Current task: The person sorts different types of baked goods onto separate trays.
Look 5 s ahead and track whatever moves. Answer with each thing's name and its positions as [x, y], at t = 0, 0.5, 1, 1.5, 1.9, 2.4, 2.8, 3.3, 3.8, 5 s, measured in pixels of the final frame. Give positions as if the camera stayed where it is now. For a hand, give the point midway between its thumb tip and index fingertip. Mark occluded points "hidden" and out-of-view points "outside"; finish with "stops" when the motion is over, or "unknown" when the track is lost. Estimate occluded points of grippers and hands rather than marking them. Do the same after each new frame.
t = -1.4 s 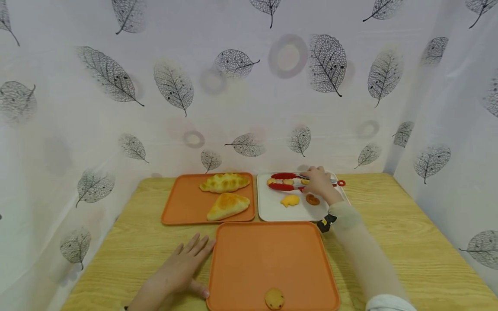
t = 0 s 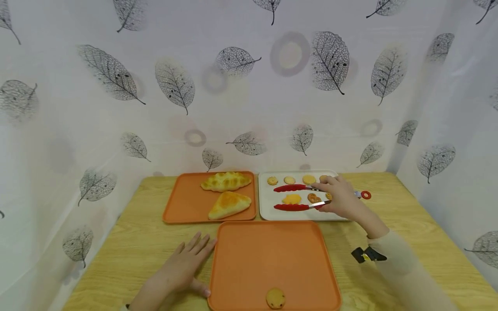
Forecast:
red and silver tongs: [317, 196] [320, 223] [315, 257] [312, 264] [309, 265] [309, 265] [311, 254] [313, 229] [315, 210] [310, 193]
round chocolate chip cookie: [275, 298] [275, 298] [275, 298] [275, 298] [275, 298] [274, 297] [274, 282] [275, 251] [277, 227] [274, 200]
right hand: [315, 198] [317, 223] [316, 255] [314, 262] [309, 262] [309, 261] [312, 252] [312, 231] [313, 211] [309, 193]

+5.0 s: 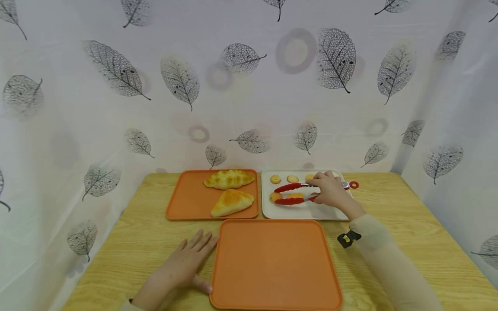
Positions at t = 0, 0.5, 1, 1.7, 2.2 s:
red and silver tongs: [311, 191] [312, 192] [326, 190] [370, 221] hidden
right hand: [310, 191] [310, 192] [323, 192] [367, 222] unknown

